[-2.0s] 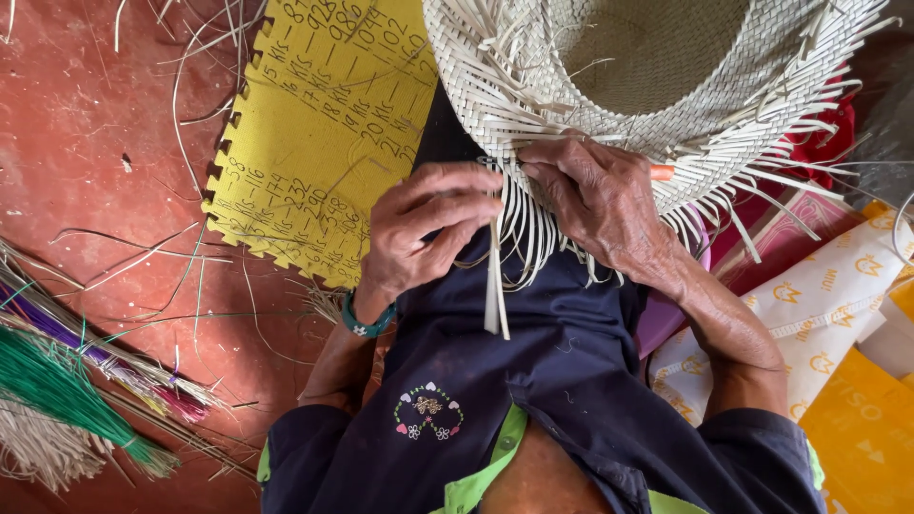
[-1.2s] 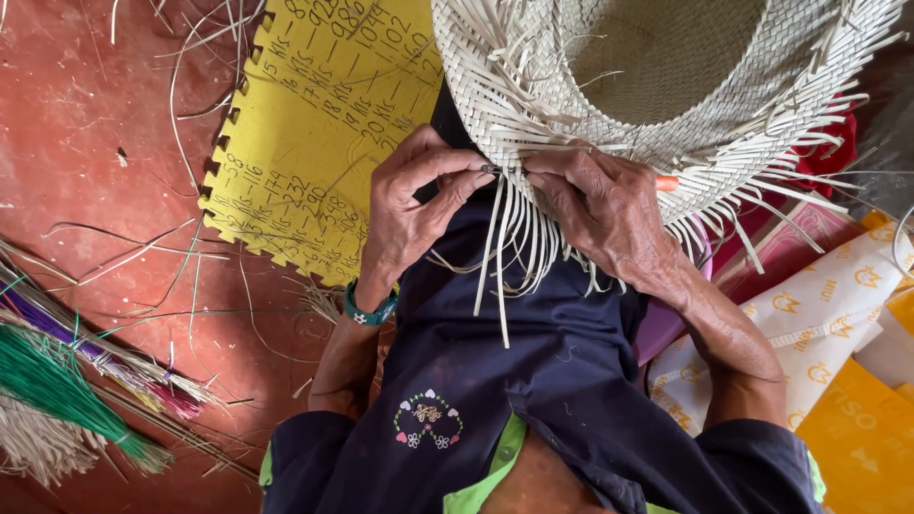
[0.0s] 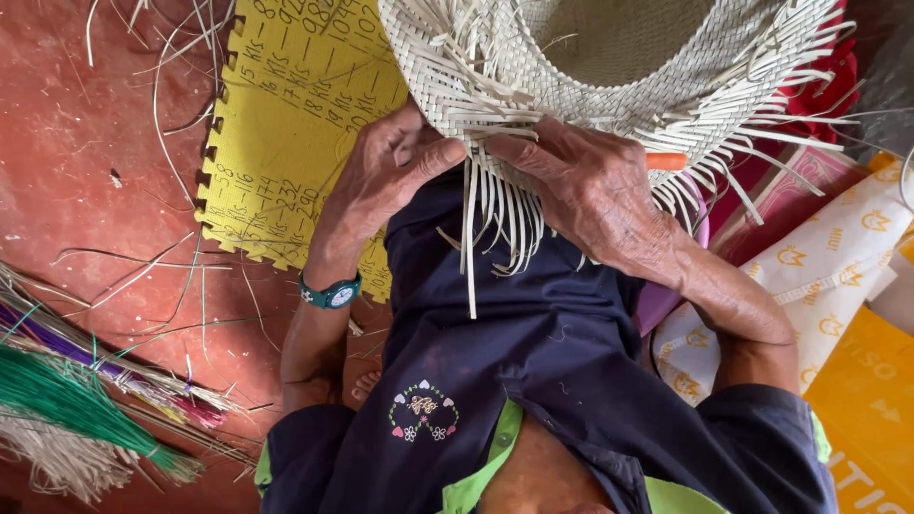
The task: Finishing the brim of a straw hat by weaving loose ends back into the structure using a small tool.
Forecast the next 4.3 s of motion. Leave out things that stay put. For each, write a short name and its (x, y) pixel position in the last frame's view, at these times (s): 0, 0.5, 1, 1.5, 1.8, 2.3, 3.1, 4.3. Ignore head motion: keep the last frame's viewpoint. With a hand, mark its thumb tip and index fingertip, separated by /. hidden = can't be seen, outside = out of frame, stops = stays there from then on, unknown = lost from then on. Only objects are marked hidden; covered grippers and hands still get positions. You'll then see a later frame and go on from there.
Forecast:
woven straw hat: (607, 79) (608, 81) (600, 95) (602, 99) (607, 96) (605, 97) (613, 95) (615, 86)
orange-handled weaving tool: (661, 161) (673, 174) (725, 180) (767, 203) (700, 192) (676, 166) (693, 177) (671, 151)
left hand: (460, 160)/(454, 129) (473, 162)/(465, 158) (456, 141)/(428, 158) (459, 145)/(438, 161) (462, 167)/(452, 156) (456, 177)/(446, 168) (477, 160)/(461, 168) (471, 164)/(442, 179)
right hand: (512, 167)/(488, 134) (538, 170)/(481, 138) (601, 177)/(534, 135) (627, 177)/(586, 165) (568, 173)/(508, 167) (555, 177)/(496, 142) (555, 175)/(500, 142) (528, 174)/(506, 154)

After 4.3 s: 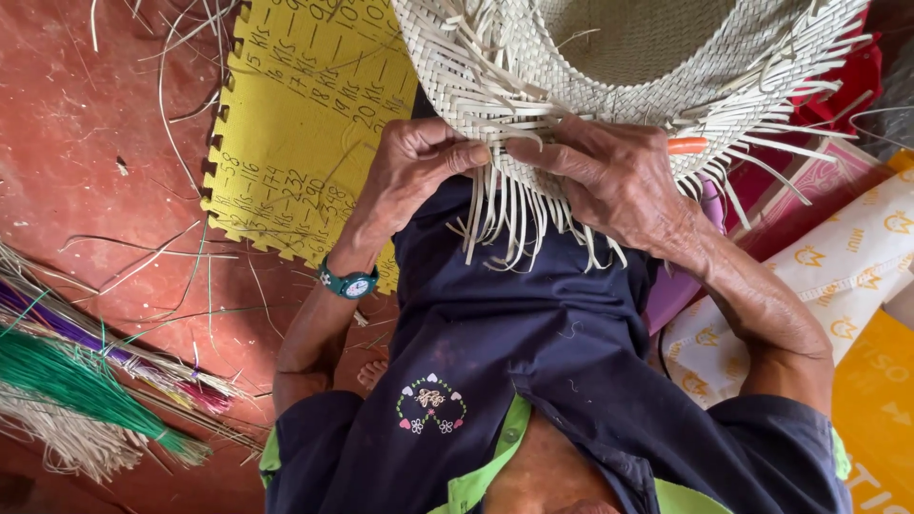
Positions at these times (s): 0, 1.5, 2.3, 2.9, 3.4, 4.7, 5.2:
orange-handled weaving tool: (683, 146) (681, 139) (680, 147) (685, 145) (685, 144) (705, 158) (718, 165)
left hand: (479, 158)/(449, 174) (496, 169)/(504, 151) (492, 165)/(502, 159) (485, 171)/(483, 158) (489, 156)/(485, 141) (488, 173)/(482, 110) (510, 160)/(490, 178)
right hand: (535, 169)/(514, 148) (536, 165)/(533, 150) (540, 159)/(536, 147) (542, 156)/(539, 144) (545, 157)/(542, 145) (552, 174)/(522, 143) (590, 188)/(522, 141)

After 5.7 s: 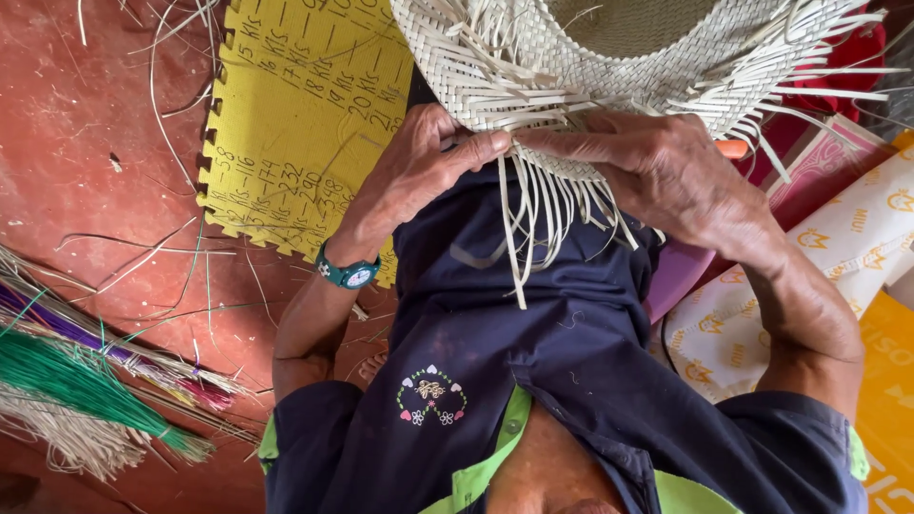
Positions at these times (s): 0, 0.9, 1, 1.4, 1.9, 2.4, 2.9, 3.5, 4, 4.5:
orange-handled weaving tool: (728, 148) (761, 141) (765, 140) (705, 133) (703, 164) (698, 134) (687, 124) (689, 121) (684, 123) (704, 152)
left hand: (500, 145)/(490, 161) (468, 132)/(453, 146) (472, 136)/(442, 161) (471, 134)/(456, 153) (475, 139)/(459, 153) (480, 141)/(464, 149) (477, 141)/(477, 137) (475, 142)/(456, 144) (479, 150)/(470, 137) (480, 157)/(477, 145)
right hand: (606, 168)/(529, 139) (652, 224)/(649, 185) (605, 165)/(566, 164) (560, 158)/(506, 131) (549, 144)/(507, 124) (536, 143)/(500, 128) (547, 139)/(512, 123) (532, 148)/(507, 125) (547, 145)/(512, 126) (554, 155)/(513, 126)

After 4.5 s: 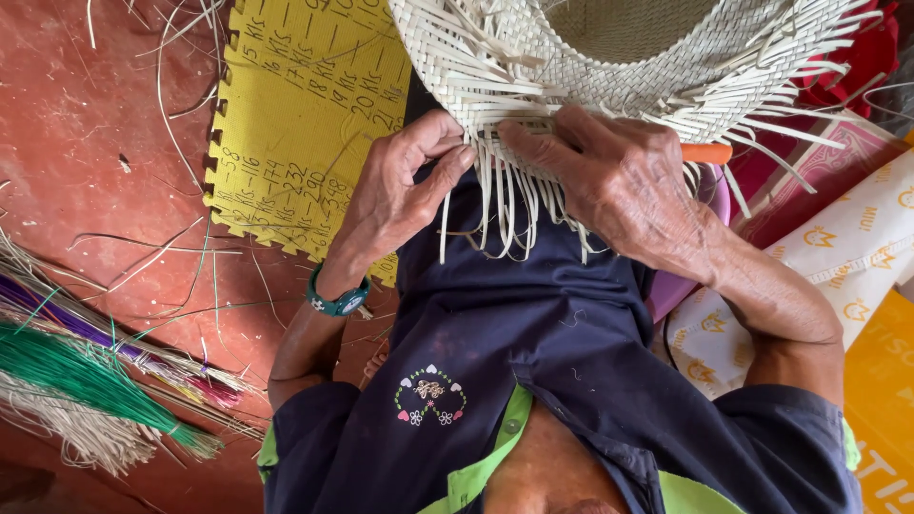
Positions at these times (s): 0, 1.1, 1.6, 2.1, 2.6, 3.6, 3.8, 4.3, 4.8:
orange-handled weaving tool: (701, 153) (693, 122) (706, 93) (692, 100) (668, 124) (691, 115) stops
left hand: (477, 159)/(475, 147) (476, 151)/(476, 150) (477, 157)/(477, 166) (477, 153)/(473, 160) (479, 149)/(480, 149) (471, 155)/(465, 141) (471, 138)/(466, 126) (472, 136)/(467, 119) (483, 136)/(473, 120)
right hand: (552, 156)/(509, 128) (531, 152)/(512, 127) (576, 154)/(509, 130) (562, 148)/(510, 126) (519, 130)/(529, 134) (533, 127)/(541, 123) stops

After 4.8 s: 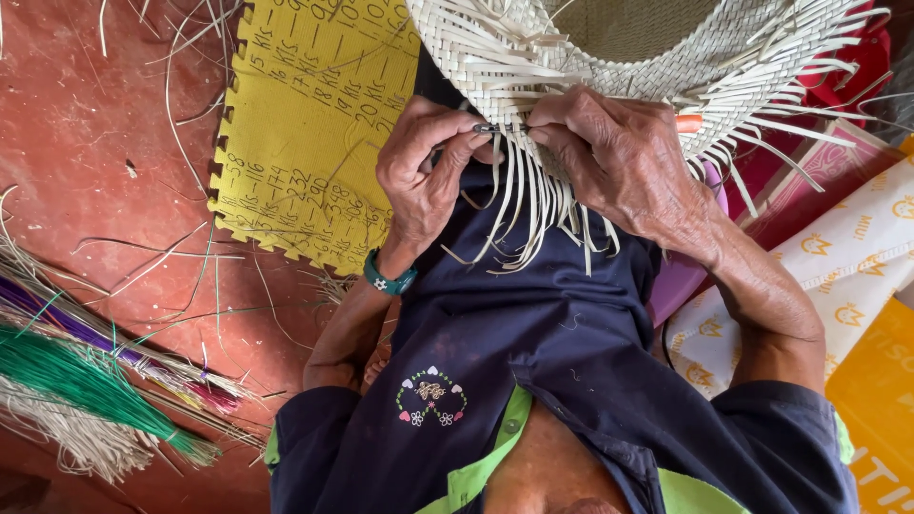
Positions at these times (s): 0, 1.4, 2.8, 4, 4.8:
woven straw hat: (628, 66) (610, 79) stops
orange-handled weaving tool: (687, 124) (817, 140) (703, 130) (698, 217) (689, 130)
left hand: (486, 140)/(476, 124) (455, 133)/(456, 134) (482, 158)/(466, 131) (489, 147)/(491, 137) (477, 137)/(467, 141)
right hand: (538, 133)/(542, 128) (639, 145)/(579, 111) (549, 156)/(506, 120) (563, 154)/(523, 109) (549, 142)/(514, 126)

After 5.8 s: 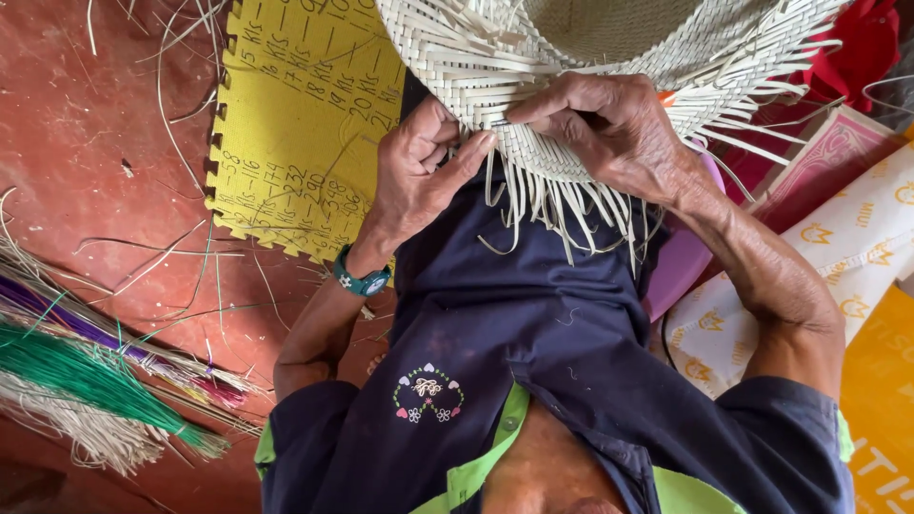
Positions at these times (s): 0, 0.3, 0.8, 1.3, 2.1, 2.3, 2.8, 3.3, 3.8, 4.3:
orange-handled weaving tool: (665, 97) (676, 88) (673, 80) (687, 105) (714, 163) (699, 173) (707, 103) (704, 128) (707, 84) (687, 127)
left hand: (490, 150)/(479, 125) (469, 145)/(434, 155) (462, 124)/(417, 158) (466, 123)/(433, 169) (478, 121)/(470, 143) (474, 118)/(440, 155) (471, 149)/(472, 144) (469, 146)/(461, 153) (473, 150)/(475, 145) (470, 143)/(471, 132)
right hand: (538, 127)/(522, 120) (542, 123)/(512, 126) (547, 132)/(511, 127) (570, 146)/(503, 127) (547, 143)/(501, 123) (532, 144)/(500, 118) (544, 147)/(508, 115) (544, 137)/(513, 124) (556, 142)/(513, 129) (528, 134)/(509, 114)

